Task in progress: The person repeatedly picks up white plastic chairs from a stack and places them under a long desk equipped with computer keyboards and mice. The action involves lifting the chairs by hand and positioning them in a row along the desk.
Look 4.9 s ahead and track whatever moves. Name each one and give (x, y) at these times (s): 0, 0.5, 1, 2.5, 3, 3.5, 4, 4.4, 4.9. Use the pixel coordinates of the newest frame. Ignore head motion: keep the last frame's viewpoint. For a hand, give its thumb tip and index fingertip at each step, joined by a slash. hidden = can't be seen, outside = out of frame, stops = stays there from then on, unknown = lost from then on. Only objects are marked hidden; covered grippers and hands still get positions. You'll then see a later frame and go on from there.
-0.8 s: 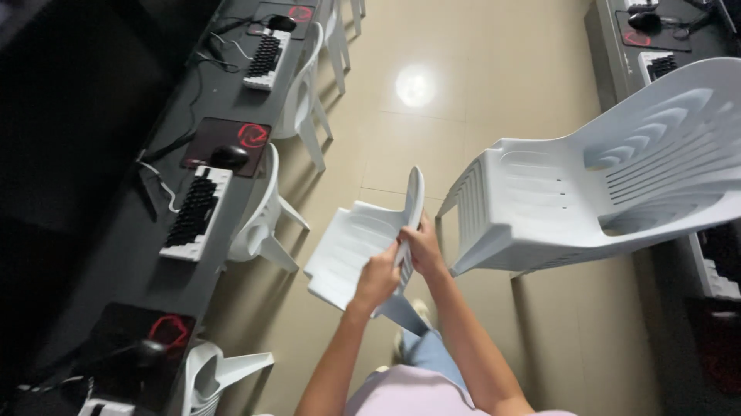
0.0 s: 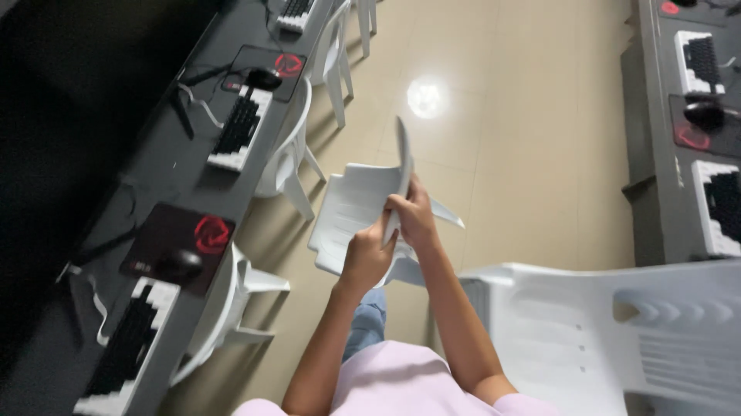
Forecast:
white plastic chair: (373, 220) (432, 103) (452, 99) (399, 226) (396, 90) outside outside outside outside
left hand: (397, 231)/(389, 205) (451, 102)/(453, 88) (466, 100)/(472, 81) (404, 243)/(413, 220) (399, 103)/(406, 84) outside outside outside outside
right hand: (389, 200)/(390, 175) (459, 78)/(467, 60) (477, 77)/(492, 56) (415, 213)/(428, 190) (407, 82)/(417, 65) outside outside outside outside

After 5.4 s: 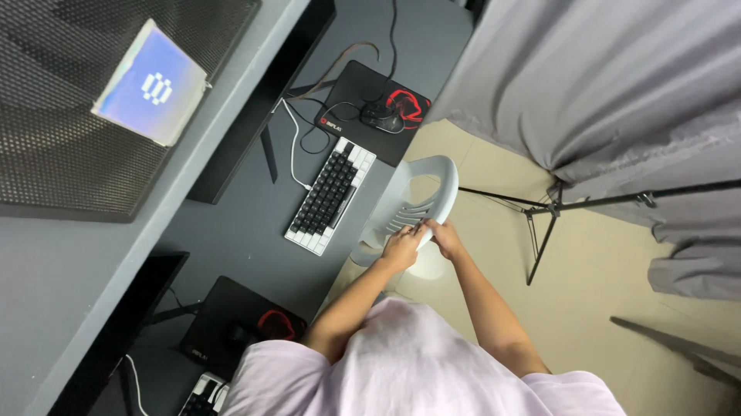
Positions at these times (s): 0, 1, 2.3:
left hand: (413, 249)/(422, 225) (398, 236)/(403, 219) (392, 224)/(389, 207)
right hand: (428, 221)/(424, 217) (415, 202)/(410, 206) (410, 189)/(407, 187)

